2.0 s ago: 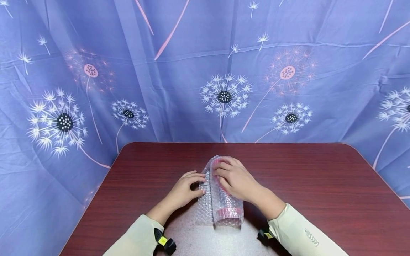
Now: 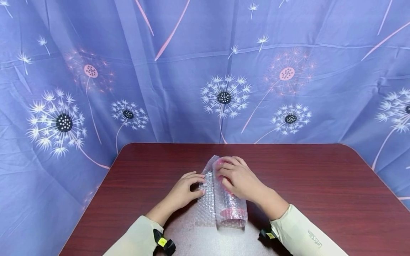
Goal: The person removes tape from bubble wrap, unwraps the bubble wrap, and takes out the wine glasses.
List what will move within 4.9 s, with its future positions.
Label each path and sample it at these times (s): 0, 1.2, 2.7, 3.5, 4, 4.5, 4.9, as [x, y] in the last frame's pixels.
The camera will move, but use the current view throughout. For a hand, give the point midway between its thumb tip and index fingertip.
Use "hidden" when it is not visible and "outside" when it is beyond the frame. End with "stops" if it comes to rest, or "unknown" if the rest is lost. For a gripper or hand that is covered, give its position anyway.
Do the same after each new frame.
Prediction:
left hand: [207, 187] [205, 189] [202, 190] [198, 191] [196, 191] unknown

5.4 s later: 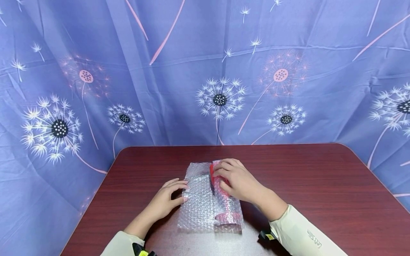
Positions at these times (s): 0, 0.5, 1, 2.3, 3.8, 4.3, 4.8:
clear bubble wrap sheet: [209, 198] [209, 198] [207, 199] [202, 199] [200, 199] stops
left hand: [190, 194] [189, 194] [187, 194] [181, 195] [176, 195] stops

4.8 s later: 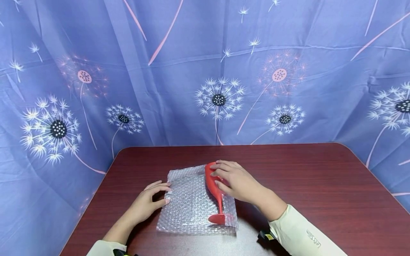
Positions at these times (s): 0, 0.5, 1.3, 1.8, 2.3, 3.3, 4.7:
left hand: [173, 196] [169, 195] [168, 195] [167, 194] [164, 194] [160, 195] [160, 194]
right hand: [215, 180] [214, 178] [215, 178] [215, 177] [215, 177] [216, 178] [224, 178]

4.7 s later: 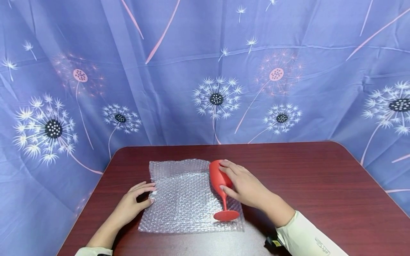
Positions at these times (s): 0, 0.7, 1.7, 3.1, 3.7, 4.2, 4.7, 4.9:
red plastic wine glass: [222, 186] [226, 185] [232, 184] [240, 180] [245, 169] [253, 161] [266, 155] [269, 153]
right hand: [222, 178] [225, 179] [235, 180] [247, 179] [249, 177] [255, 173] [264, 164] [266, 161]

